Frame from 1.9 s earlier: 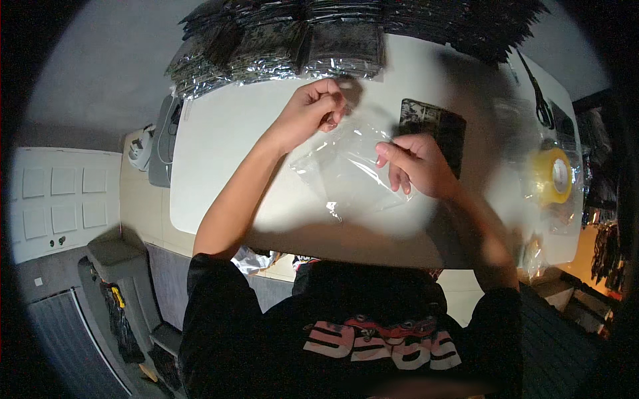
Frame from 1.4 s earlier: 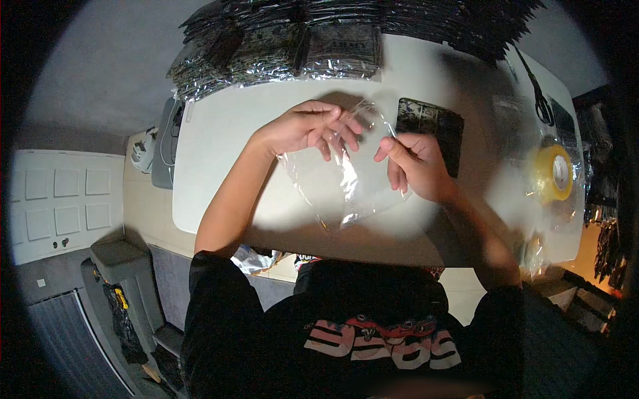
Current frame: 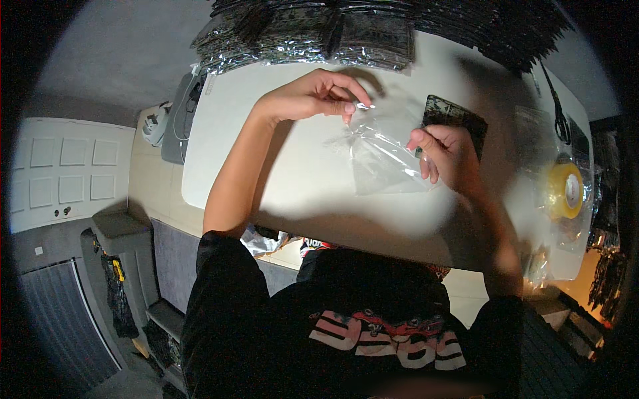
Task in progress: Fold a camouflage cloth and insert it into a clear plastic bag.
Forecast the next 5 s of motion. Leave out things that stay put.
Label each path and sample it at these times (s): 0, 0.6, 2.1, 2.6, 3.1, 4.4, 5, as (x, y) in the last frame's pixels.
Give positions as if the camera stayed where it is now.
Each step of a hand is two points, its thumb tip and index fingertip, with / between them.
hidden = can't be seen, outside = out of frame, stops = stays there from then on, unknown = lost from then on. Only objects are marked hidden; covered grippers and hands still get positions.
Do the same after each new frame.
clear plastic bag: (384, 152) (396, 135) (354, 123) (300, 124) (346, 133) stops
camouflage cloth: (455, 122) (455, 122) (455, 122) (455, 122) (454, 140) (444, 209) (442, 209)
left hand: (353, 113)/(367, 108) (355, 97)/(379, 109) (295, 90)/(297, 93) (264, 174)/(257, 163) (357, 214)/(358, 199) (394, 189)/(399, 178) (393, 194)/(401, 181)
right hand: (410, 134)/(408, 151) (426, 117)/(420, 133) (437, 111)/(438, 110) (451, 115)/(456, 115) (468, 118)/(467, 104) (406, 157)/(405, 150) (405, 154)/(409, 149)

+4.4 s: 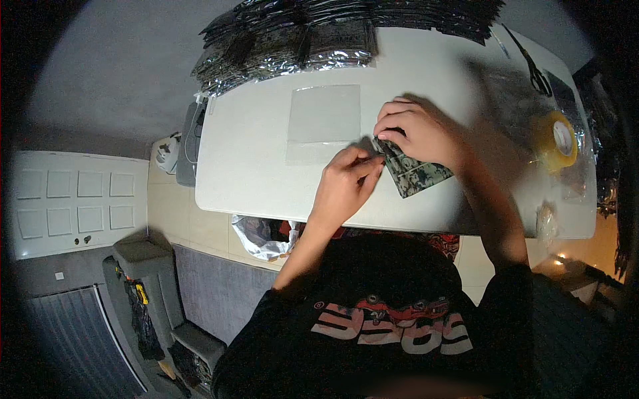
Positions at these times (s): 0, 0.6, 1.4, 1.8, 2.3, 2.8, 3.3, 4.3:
camouflage cloth: (414, 165) (414, 166) (411, 158) (418, 156) (414, 152) (414, 153) (415, 150) (417, 139)
left hand: (379, 167)/(382, 156) (379, 172)/(384, 158) (390, 174)/(393, 152) (393, 178)/(382, 144) (394, 195)/(398, 177) (389, 193)/(391, 171) (388, 182)/(385, 171) (403, 127)/(397, 121)
right hand: (386, 137)/(384, 131) (385, 135)/(388, 130) (417, 113)/(421, 107) (427, 130)/(433, 121) (419, 192)/(422, 177) (422, 193)/(424, 175) (420, 194)/(427, 178) (432, 131)/(436, 126)

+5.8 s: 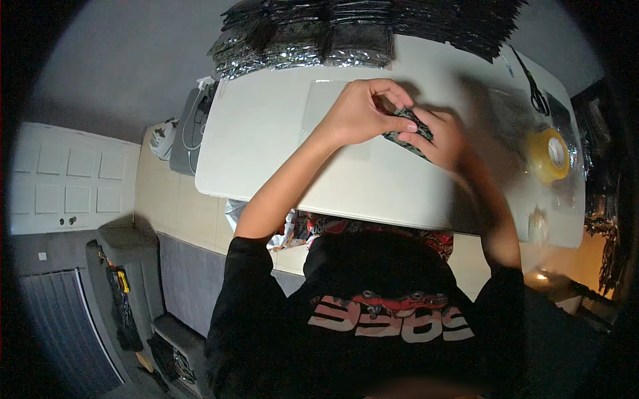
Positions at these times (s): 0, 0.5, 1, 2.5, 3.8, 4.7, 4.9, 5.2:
clear plastic bag: (324, 108) (324, 108) (327, 124) (348, 121) (358, 117) (371, 124) (375, 130) (369, 132)
camouflage cloth: (410, 132) (422, 130) (418, 135) (399, 159) (403, 148) (390, 140) (385, 133) (402, 151)
left hand: (407, 127)/(403, 107) (324, 154)/(331, 122) (325, 166)/(324, 140) (351, 147)/(352, 142) (382, 149)/(384, 134) (402, 156)/(406, 137) (406, 170)/(414, 154) (389, 158)/(394, 140)
right hand: (398, 141)/(407, 123) (416, 132)/(425, 124) (412, 138)/(422, 129) (400, 167)/(388, 140) (390, 148)/(394, 135) (397, 159)/(397, 141) (397, 165)/(393, 145) (412, 179)/(417, 151)

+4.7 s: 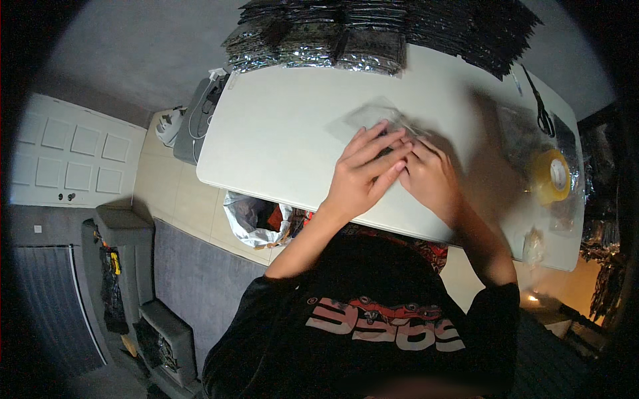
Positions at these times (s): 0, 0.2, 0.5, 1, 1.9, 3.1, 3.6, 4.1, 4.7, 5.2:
clear plastic bag: (371, 130) (377, 135) (374, 137) (378, 138) (361, 144) (360, 152) stops
camouflage cloth: (391, 148) (388, 140) (402, 160) (407, 157) (357, 141) (352, 150) (354, 151) (353, 152) stops
left hand: (401, 164)/(407, 146) (404, 178)/(413, 163) (388, 165)/(395, 148) (389, 170)/(397, 153) (395, 184)/(403, 164) (337, 110)/(346, 100) (346, 112)/(348, 108) stops
right hand: (397, 167)/(398, 149) (396, 173)/(394, 153) (410, 188)/(417, 160) (401, 196)/(398, 164) (371, 178)/(353, 147) (361, 189)/(336, 158) (363, 190)/(338, 157) (366, 188)/(341, 151) (369, 188)/(346, 144) (370, 188)/(344, 147)

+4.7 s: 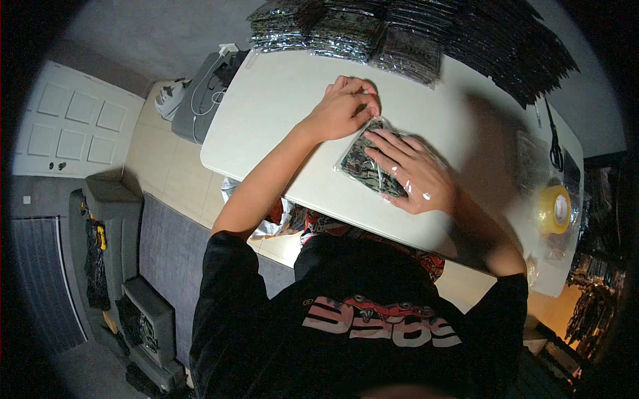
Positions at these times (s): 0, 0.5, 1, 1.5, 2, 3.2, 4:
right hand: (387, 196)/(372, 148) (388, 196)/(370, 151) (389, 197)/(371, 149) (384, 195)/(356, 160) (388, 193)/(357, 166) (386, 206)/(366, 167) (387, 210)/(375, 155)

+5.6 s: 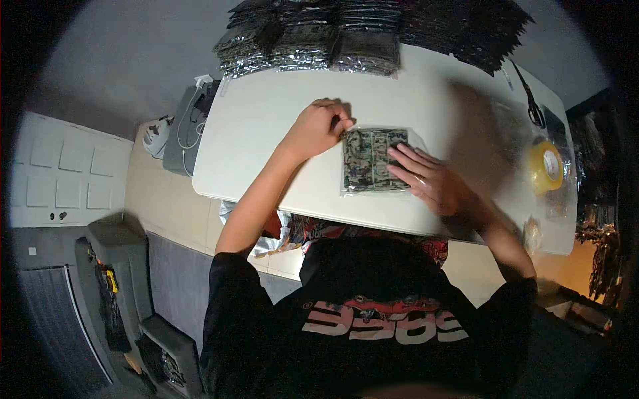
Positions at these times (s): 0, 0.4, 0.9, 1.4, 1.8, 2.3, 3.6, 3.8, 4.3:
clear plastic bag: (379, 161) (377, 163) (395, 125) (405, 98) (412, 98) (403, 140) (400, 143) (402, 143) (399, 112)
camouflage cloth: (376, 160) (375, 163) (394, 127) (405, 102) (411, 102) (402, 144) (401, 147) (402, 147) (399, 116)
left hand: (351, 124)/(346, 121) (391, 129)/(379, 119) (400, 91)/(398, 79) (380, 63)/(380, 59) (391, 79)/(390, 63) (376, 114)/(365, 111) (379, 110)/(368, 110) (382, 116)/(366, 113) (369, 84)/(369, 77)
right hand: (413, 189)/(392, 166) (439, 188)/(443, 187) (431, 141)/(431, 129) (441, 89)/(443, 82) (443, 87)/(445, 81) (427, 109)/(440, 82) (418, 116)/(431, 109) (426, 125)/(435, 129) (435, 97)/(435, 91)

